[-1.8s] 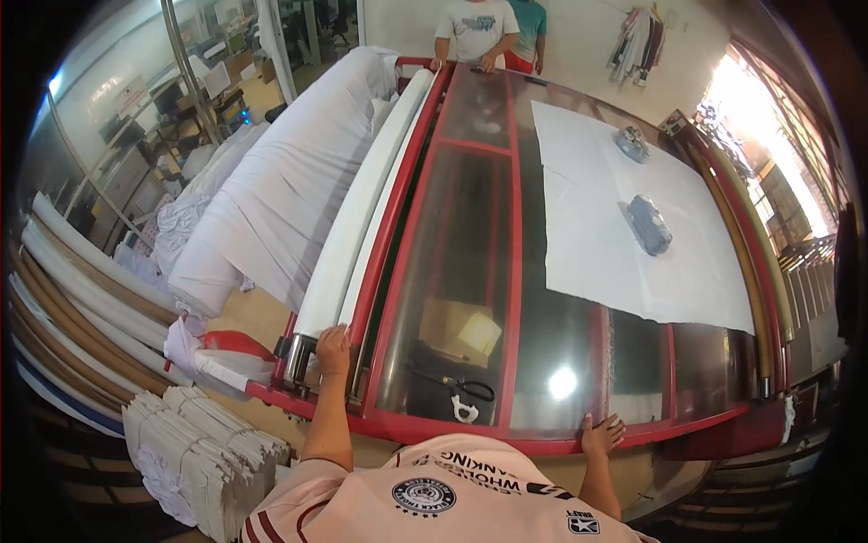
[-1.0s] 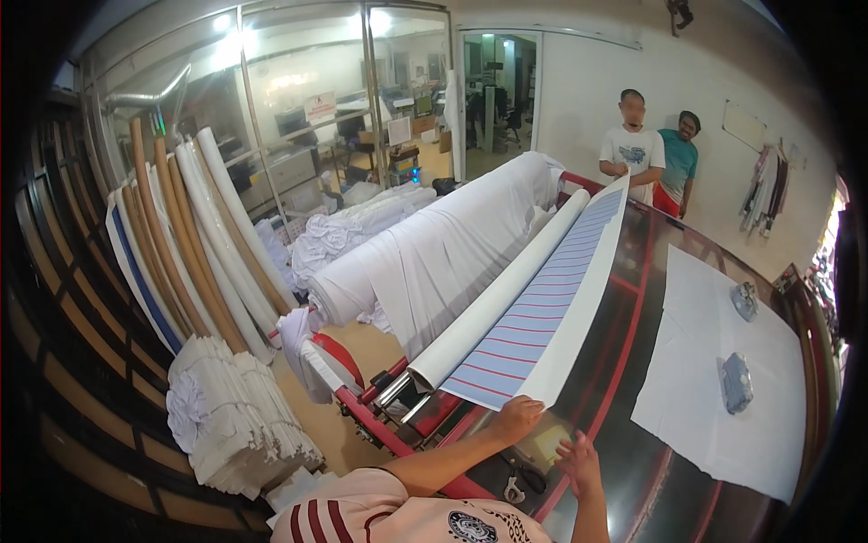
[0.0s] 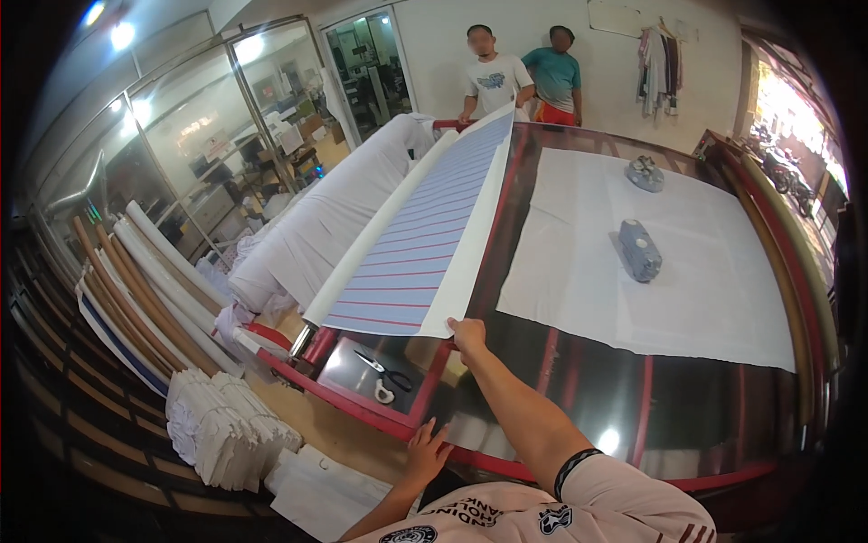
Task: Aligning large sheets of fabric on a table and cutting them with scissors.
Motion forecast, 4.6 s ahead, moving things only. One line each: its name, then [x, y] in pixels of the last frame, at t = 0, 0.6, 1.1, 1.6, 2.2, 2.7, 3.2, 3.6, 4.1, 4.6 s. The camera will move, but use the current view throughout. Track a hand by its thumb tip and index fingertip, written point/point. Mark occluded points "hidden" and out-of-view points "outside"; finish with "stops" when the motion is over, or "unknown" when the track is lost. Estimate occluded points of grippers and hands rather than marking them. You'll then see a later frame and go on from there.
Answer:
blue striped and red printed paper sheet: [423, 233] [475, 223] [517, 218] [546, 231] [609, 257] [617, 267] [639, 280] [613, 273] [530, 264] [518, 261]
roll of printed transfer paper: [373, 231] [371, 220] [371, 227] [371, 238] [424, 229] [430, 224] [377, 228] stops
left hand: [451, 444]/[445, 422] [447, 422]/[444, 407] [457, 409]/[453, 397] [447, 388]/[452, 385] [491, 358]/[502, 358] [541, 378]/[551, 381] [536, 389]/[535, 392] [507, 392]/[510, 393] [365, 338]/[371, 335] [358, 370]/[351, 357]
right hand: [450, 318]/[450, 328] [576, 313]/[574, 317] [695, 300]/[692, 306] [786, 303]/[778, 300] unknown

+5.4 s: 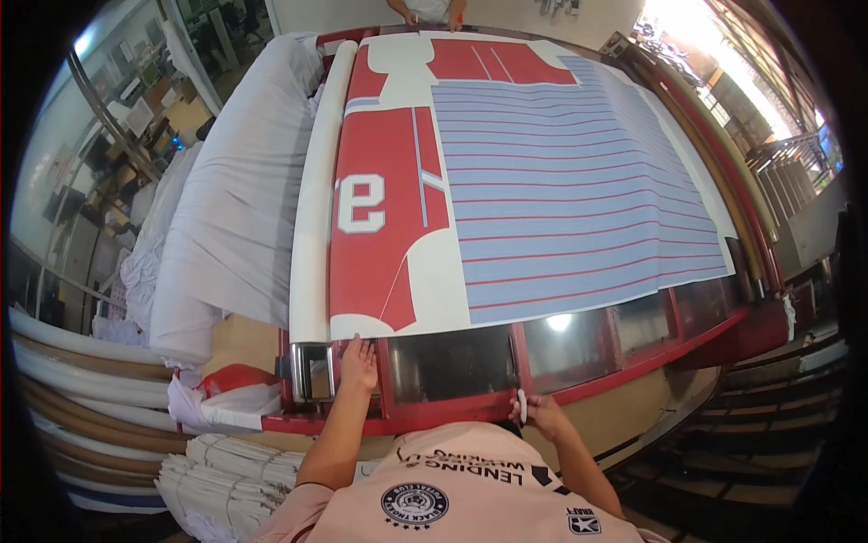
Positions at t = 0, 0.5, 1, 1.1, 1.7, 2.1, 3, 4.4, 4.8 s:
blue striped and red printed paper sheet: [556, 166] [550, 176] [561, 202] [562, 201] [559, 200] [558, 197] [550, 187] [542, 166] [544, 166]
scissors with black and white handles: [519, 395] [505, 394] [478, 363] [477, 361] [474, 356] [473, 331] [466, 269] [447, 169] [444, 150]
left hand: [357, 334]/[362, 334] [424, 321]/[429, 325] [455, 321]/[456, 328] [456, 321]/[458, 328] [460, 325]/[458, 333] [460, 324]/[460, 333] [460, 327]/[463, 338] [463, 337]/[467, 349] [463, 341]/[468, 353]
right hand: [516, 407]/[512, 402] [502, 399]/[500, 410] [476, 377]/[474, 386] [475, 374]/[472, 383] [468, 365]/[469, 377] [468, 336]/[470, 353] [460, 269]/[463, 287] [439, 162]/[445, 180] [436, 143]/[442, 160]

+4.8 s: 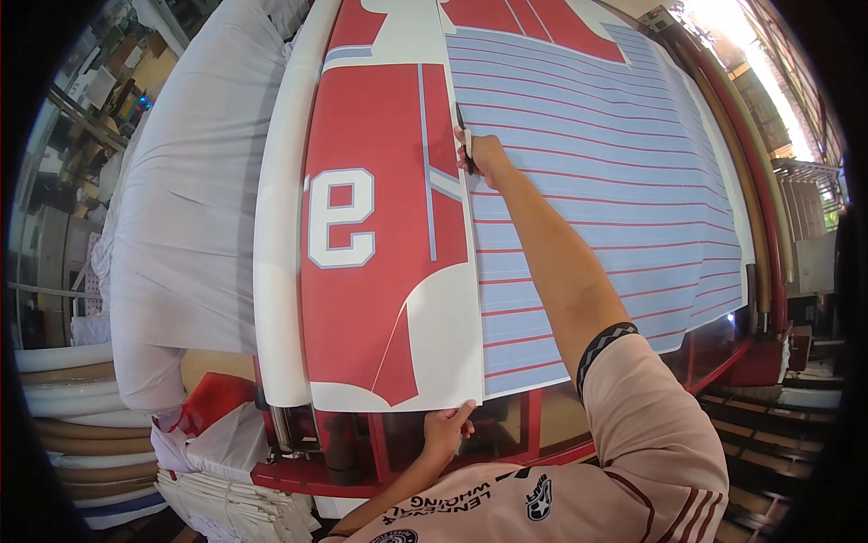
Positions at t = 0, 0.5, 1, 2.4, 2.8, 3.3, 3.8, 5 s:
blue striped and red printed paper sheet: [597, 176] [585, 174] [585, 157] [645, 185] [645, 185] [658, 196] [656, 214] [635, 114]
roll of printed transfer paper: [281, 190] [281, 190] [281, 190] [262, 146] [270, 148] [261, 159] [270, 176] [272, 170]
scissors with black and white handles: [465, 138] [460, 103] [451, 74] [484, 453] [487, 447] [480, 445] stops
left hand: [472, 403]/[475, 411] [472, 406]/[476, 420] [474, 417]/[479, 430] [163, 374]/[161, 360] [184, 379]/[186, 366] [190, 382]/[198, 373] [288, 398]/[274, 374] [446, 334]/[431, 311]
right hand: [453, 126]/[461, 150] [447, 94]/[454, 112] [441, 67]/[446, 79] [494, 468]/[504, 450] [498, 457]/[502, 442] [565, 405]/[591, 394] [595, 383]/[591, 391] [784, 386]/[780, 377]

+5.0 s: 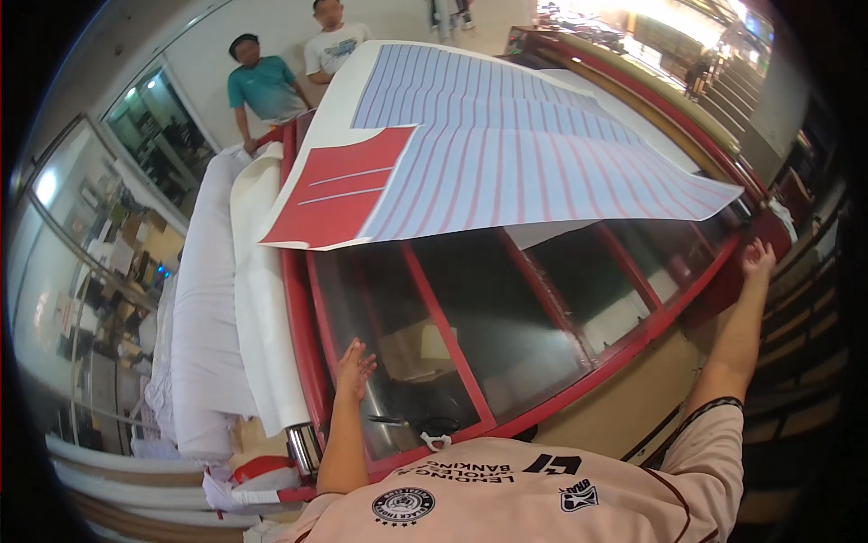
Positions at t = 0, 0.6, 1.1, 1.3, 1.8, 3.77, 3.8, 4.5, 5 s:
blue striped and red printed paper sheet: [461, 149] [450, 167] [450, 181] [454, 184] [446, 183] [468, 172] stops
roll of printed transfer paper: [264, 292] [264, 292] [264, 292] [264, 292] [264, 292] [250, 303] [245, 304] [254, 316] [267, 313]
large white fabric with its roll: [203, 305] [203, 305] [203, 305] [203, 305] [203, 305] [203, 305] [203, 305] [203, 305] [211, 340]
left hand: [356, 344]/[357, 339] [353, 304]/[328, 288] [410, 336]/[390, 321] [418, 350]/[398, 333] [344, 389]/[321, 380] [265, 404]/[271, 407] [257, 406]/[265, 408] [261, 429]/[268, 429] [228, 397]/[237, 407]
right hand: [762, 239]/[753, 236] [544, 358]/[557, 334] [536, 355]/[555, 330] [518, 339]/[531, 310] [476, 332]/[483, 309] [482, 326]/[490, 305] [482, 326]/[490, 305] [476, 330]/[483, 306] [473, 333]/[480, 309]

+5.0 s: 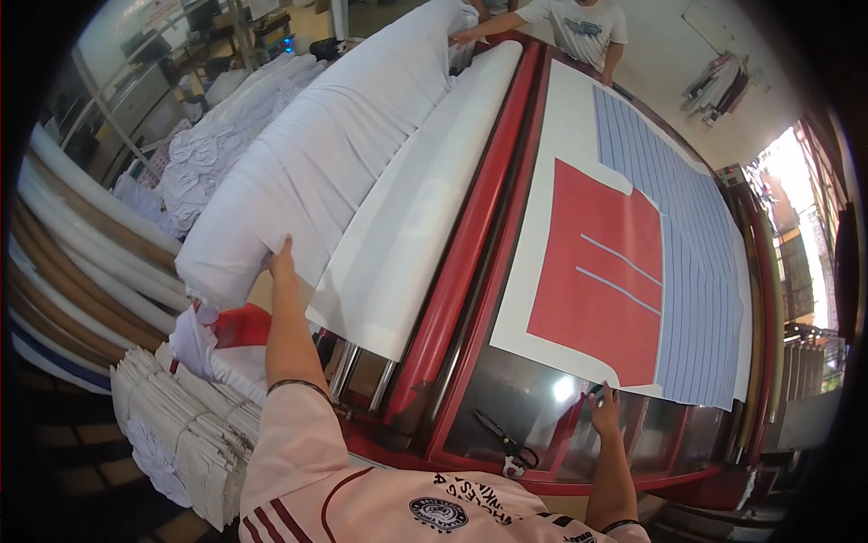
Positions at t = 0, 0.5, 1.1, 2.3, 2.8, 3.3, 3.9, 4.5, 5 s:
large white fabric with its roll: [315, 156] [331, 143] [372, 115] [707, 72] [754, 167] [740, 189] [723, 329] [705, 332] [695, 342]
left hand: [289, 237]/[285, 251] [233, 188]/[252, 181] [237, 152]/[267, 136] unknown
right hand: [591, 396]/[607, 381] [579, 403]/[601, 388] [574, 431]/[592, 418] [600, 480]/[596, 464] [706, 498]/[688, 483] [776, 364]/[764, 332] [766, 444]/[774, 440] [703, 445]/[709, 437] [688, 453]/[688, 446]

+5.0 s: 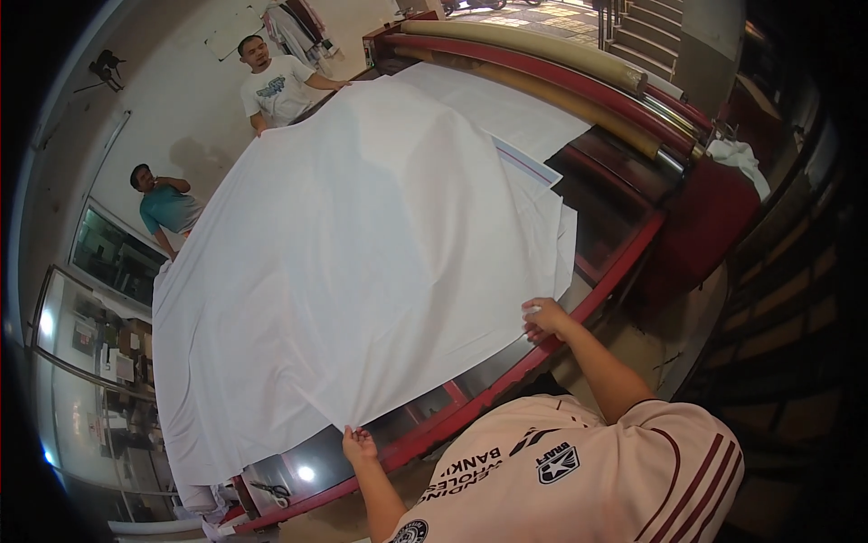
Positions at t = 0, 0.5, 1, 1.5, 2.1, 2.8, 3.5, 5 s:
large white fabric with its roll: [353, 265] [374, 236] [411, 217] [400, 228] [400, 232] [408, 224] [398, 229] [274, 345]
left hand: [343, 425]/[349, 427] [335, 432]/[342, 433] [323, 436]/[329, 439] [350, 437]/[355, 442] [374, 424]/[377, 427] [385, 426]/[367, 432] [390, 426]/[382, 425] outside/[418, 542]
right hand: [526, 314]/[524, 303] [558, 217]/[565, 208] [607, 175]/[610, 170] [607, 186]/[607, 190] [609, 194]/[609, 194] [594, 185]/[597, 179] [551, 185]/[559, 179] [375, 355]/[379, 331]

